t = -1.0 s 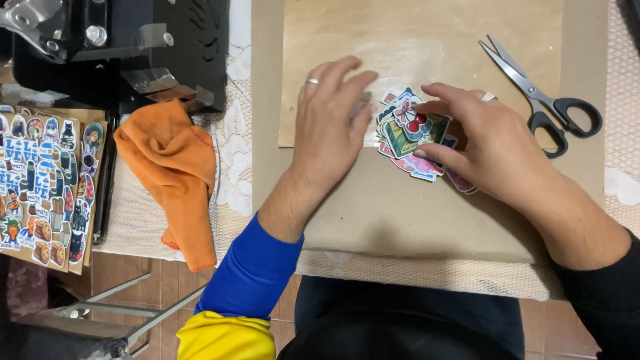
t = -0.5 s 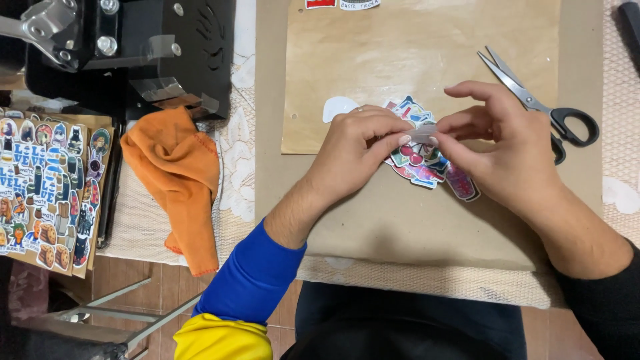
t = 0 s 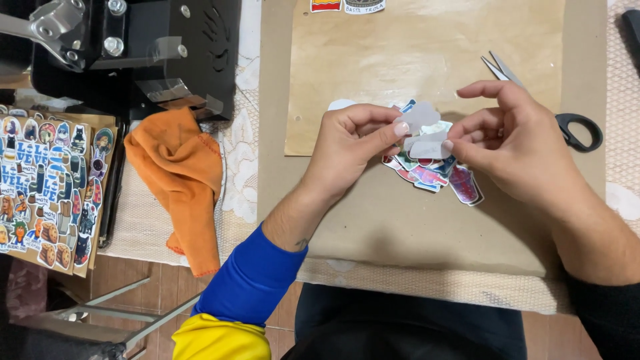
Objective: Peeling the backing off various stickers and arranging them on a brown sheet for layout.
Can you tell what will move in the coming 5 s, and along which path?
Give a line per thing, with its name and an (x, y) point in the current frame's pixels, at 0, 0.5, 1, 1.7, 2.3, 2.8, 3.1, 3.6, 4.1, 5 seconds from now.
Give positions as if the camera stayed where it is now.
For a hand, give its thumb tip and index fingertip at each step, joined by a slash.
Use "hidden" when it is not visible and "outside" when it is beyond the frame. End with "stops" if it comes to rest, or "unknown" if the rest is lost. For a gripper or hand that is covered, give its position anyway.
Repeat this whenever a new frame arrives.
die-cut sticker with white back: (417, 118) (427, 139) (430, 146) (427, 149) (424, 146) (346, 94) (342, 110) hidden hidden hidden
small piece of clear tape: hidden hidden hidden hidden hidden (426, 152) (421, 154) (186, 44) (169, 47) (346, 125)
left hand: (405, 131)/(406, 121) (413, 152)/(421, 127) (427, 163)/(438, 128) (426, 164)/(437, 120) (421, 159)/(424, 104) (343, 102)/(351, 83) (343, 114)/(337, 89) (341, 99)/(332, 90) (339, 99)/(334, 108) (318, 75)/(361, 96)
right hand: (448, 144)/(460, 97) (452, 145)/(448, 147) (445, 145)/(447, 147) (440, 149)/(445, 143) (442, 144)/(446, 151) (444, 138)/(438, 136) (439, 142)/(435, 139) (196, 35)/(213, 53) (170, 31)/(190, 47) (362, 124)/(349, 132)

